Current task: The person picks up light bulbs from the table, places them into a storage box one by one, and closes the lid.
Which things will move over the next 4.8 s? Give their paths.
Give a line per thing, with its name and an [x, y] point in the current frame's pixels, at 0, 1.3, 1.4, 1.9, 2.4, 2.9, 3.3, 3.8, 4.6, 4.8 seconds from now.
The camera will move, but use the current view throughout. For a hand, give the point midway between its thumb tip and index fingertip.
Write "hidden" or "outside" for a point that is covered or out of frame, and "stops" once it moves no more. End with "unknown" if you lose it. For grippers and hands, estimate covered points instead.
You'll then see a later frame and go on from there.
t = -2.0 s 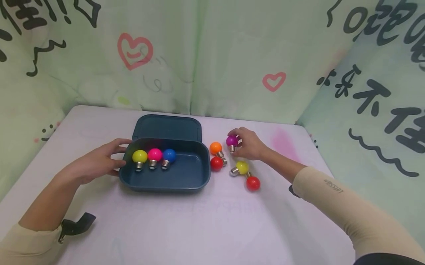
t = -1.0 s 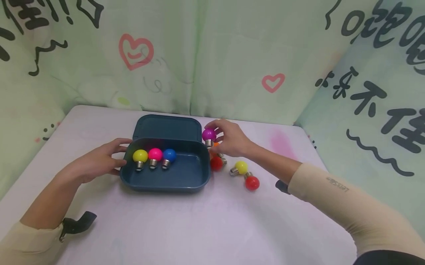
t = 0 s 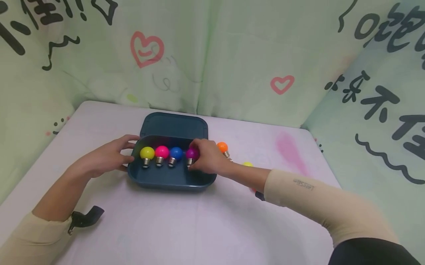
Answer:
purple light bulb: [191, 155] [187, 156] [187, 156] [189, 158] [193, 159] [199, 162] stops
right hand: [195, 157] [191, 157] [191, 157] [193, 156] [197, 153] [219, 135] [231, 139] [230, 148] [228, 152] [226, 152]

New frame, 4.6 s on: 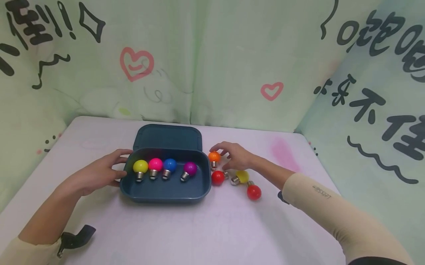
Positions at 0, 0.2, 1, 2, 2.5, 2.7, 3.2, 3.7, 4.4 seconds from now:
orange light bulb: [214, 158] [213, 159] [213, 161] [218, 159] [221, 156] [221, 153] [219, 148] [191, 157] [148, 176]
right hand: [221, 160] [219, 160] [214, 163] [219, 160] [222, 157] [223, 155] [220, 149] [194, 159] [155, 179]

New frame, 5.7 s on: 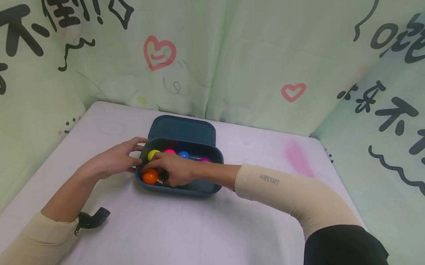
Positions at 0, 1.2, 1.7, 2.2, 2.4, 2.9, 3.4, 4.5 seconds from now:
red light bulb: [239, 183] [239, 183] [239, 183] [239, 183] [240, 182] [239, 181] [239, 173] [204, 161]
right hand: [161, 178] [195, 157] [232, 157] [242, 171] [242, 174] [240, 177] [240, 170] [205, 159]

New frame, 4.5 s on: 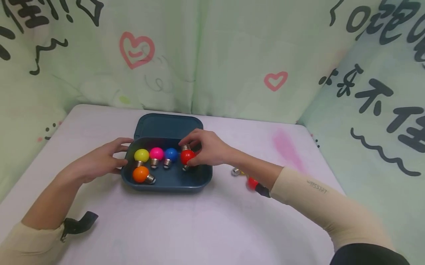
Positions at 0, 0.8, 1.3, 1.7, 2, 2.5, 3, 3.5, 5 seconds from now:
red light bulb: [187, 156] [164, 174] [162, 176] [161, 178] [161, 178] [161, 176] [165, 174] stops
yellow light bulb: [239, 172] [239, 172] [239, 172] [239, 172] [239, 172] [239, 172] [239, 172] [239, 172] [248, 167]
right hand: [190, 154] [166, 172] [165, 174] [164, 176] [164, 176] [164, 175] [170, 169] [190, 159] [245, 167]

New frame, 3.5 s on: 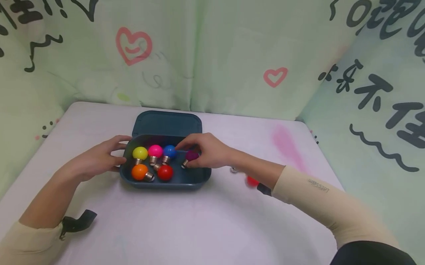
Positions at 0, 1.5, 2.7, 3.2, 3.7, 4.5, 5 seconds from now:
yellow light bulb: [236, 169] [245, 164] [239, 150] [207, 151] [184, 152] [179, 150] [180, 152]
right hand: [188, 157] [244, 164] [240, 150] [210, 151] [188, 153] [184, 152] [183, 153]

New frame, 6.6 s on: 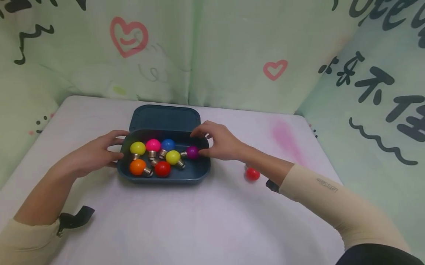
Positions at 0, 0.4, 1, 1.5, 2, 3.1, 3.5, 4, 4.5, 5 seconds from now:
red light bulb: [252, 173] [252, 173] [252, 173] [253, 172] [252, 172] [236, 153] [213, 152] [193, 158] [185, 165] [182, 167]
right hand: [201, 144] [227, 145] [256, 160] [256, 167] [255, 170] [238, 152] [216, 150] [196, 157] [188, 164] [185, 167]

